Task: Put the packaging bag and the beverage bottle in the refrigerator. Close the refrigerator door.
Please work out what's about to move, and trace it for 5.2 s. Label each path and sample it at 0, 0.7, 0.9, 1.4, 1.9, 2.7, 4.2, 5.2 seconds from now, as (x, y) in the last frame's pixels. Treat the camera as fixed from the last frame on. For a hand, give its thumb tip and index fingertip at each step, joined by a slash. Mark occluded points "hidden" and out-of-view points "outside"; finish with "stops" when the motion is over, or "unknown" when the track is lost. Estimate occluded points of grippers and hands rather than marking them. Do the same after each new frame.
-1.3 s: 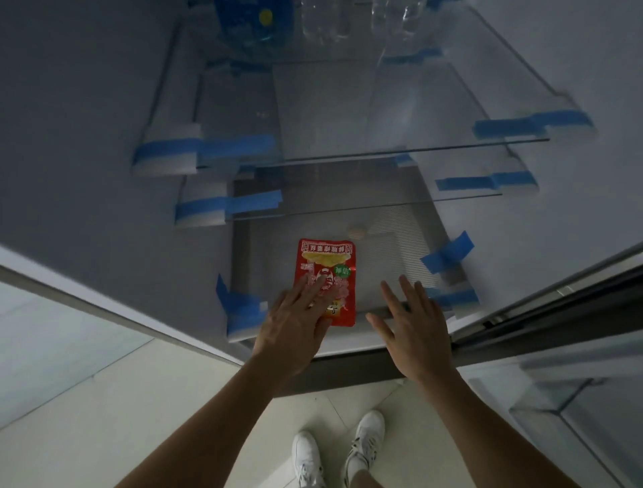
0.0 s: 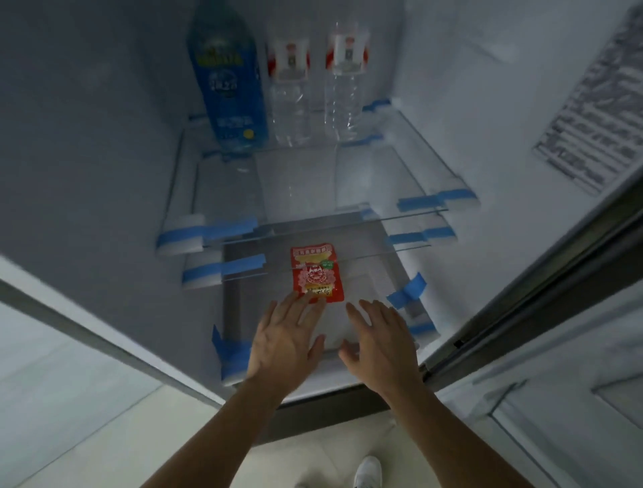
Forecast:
gray refrigerator door: (563, 392) (563, 392) (563, 392) (563, 392) (563, 392) outside (432, 223) (399, 181)
left hand: (324, 335)/(319, 301) (414, 408)/(416, 351) outside/(555, 431) unknown
right hand: (340, 356)/(353, 316) (450, 403)/(474, 359) outside/(619, 462) unknown

